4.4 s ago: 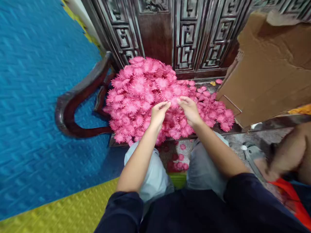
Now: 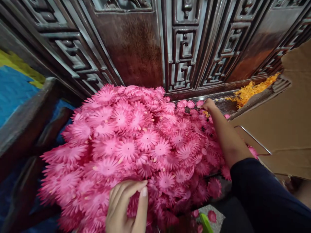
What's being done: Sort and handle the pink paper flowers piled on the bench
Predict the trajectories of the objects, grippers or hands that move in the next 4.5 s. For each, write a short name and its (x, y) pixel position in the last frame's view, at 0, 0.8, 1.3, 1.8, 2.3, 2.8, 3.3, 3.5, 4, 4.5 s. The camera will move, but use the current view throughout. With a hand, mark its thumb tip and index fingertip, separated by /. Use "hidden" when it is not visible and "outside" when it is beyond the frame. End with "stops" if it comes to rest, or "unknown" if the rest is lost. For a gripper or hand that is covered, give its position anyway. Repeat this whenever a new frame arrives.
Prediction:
stack of pink paper flowers: hidden (256, 146) outside outside outside outside outside outside outside outside
left hand: (142, 190)/(146, 187) (179, 232)/(182, 232) outside outside outside outside/(176, 230) outside/(194, 228) outside/(196, 230) outside outside

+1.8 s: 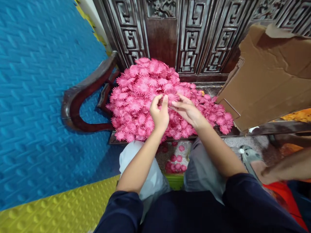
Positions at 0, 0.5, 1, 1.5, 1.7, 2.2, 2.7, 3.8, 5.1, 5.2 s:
stack of pink paper flowers: (171, 98) (168, 96) (171, 99) (175, 99) (176, 100) (177, 100) (178, 100) (179, 100) (177, 100) (176, 98)
left hand: (166, 96)/(166, 98) (164, 93)/(158, 96) (167, 97)/(166, 98) (174, 98)/(173, 100) (175, 100)/(174, 101) (177, 100)/(176, 101) (181, 102)/(177, 102) (179, 101)/(177, 100) (175, 100)/(174, 100) (175, 101)/(174, 101)
right hand: (172, 104)/(174, 99) (171, 99)/(171, 103) (174, 97)/(174, 101) (174, 99)/(176, 101) (176, 101)/(178, 102) (177, 102)/(179, 103) (180, 103)/(181, 104) (181, 98)/(180, 102) stops

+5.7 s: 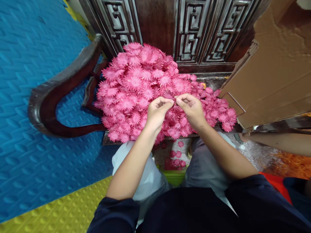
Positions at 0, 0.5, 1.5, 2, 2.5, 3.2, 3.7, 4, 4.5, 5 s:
left hand: (174, 101)/(170, 104) (174, 99)/(166, 105) (175, 101)/(171, 103) (174, 100)/(170, 103) (177, 101)/(175, 99) (174, 101)/(171, 102) stops

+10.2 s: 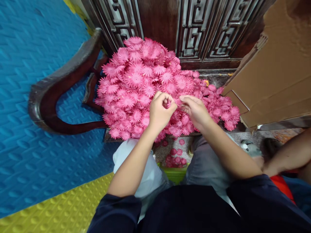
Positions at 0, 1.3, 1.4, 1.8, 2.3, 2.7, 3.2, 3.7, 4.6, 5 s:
stack of pink paper flowers: (178, 102) (187, 103) (187, 102) (185, 100) (184, 102) (184, 104) (183, 104) (184, 104) (184, 109) (183, 111)
left hand: (171, 103)/(172, 105) (180, 104)/(180, 106) (179, 103)/(180, 105) (178, 107)/(177, 108) (180, 113)/(181, 118) (181, 112)/(182, 119) (181, 113)/(183, 116) (180, 110)/(181, 114) (179, 107)/(186, 103) (180, 106)/(184, 101)
right hand: (180, 98)/(180, 98) (187, 97)/(188, 99) (188, 96)/(188, 98) (186, 94)/(186, 97) (187, 96)/(185, 99) (187, 98)/(187, 101) (187, 98)/(186, 101) (187, 96)/(187, 100) (179, 102)/(182, 103) (179, 101)/(181, 104)

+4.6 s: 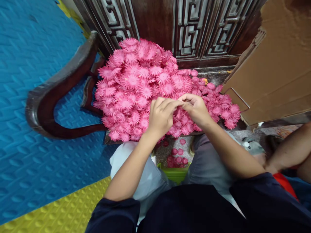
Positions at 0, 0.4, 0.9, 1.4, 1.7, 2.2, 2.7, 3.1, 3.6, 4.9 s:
stack of pink paper flowers: (181, 110) (179, 112) (184, 113) (181, 107) (179, 107) (181, 104) (180, 104) (182, 104) (181, 104) hidden
left hand: (176, 108)/(183, 103) (176, 107)/(180, 102) (183, 109)/(186, 104) (177, 105)/(177, 96) (176, 104)/(176, 97) (174, 110)/(181, 112) (177, 116)/(181, 121) (180, 117)/(185, 123) (175, 118)/(181, 123) (200, 131)/(201, 127)
right hand: (175, 103)/(179, 104) (176, 102)/(178, 104) (181, 103)/(185, 106) (178, 98)/(180, 101) (179, 98)/(180, 101) (183, 97)/(184, 101) (186, 97)/(185, 101) (189, 95)/(188, 99) (186, 97)/(186, 101) (227, 103)/(230, 103)

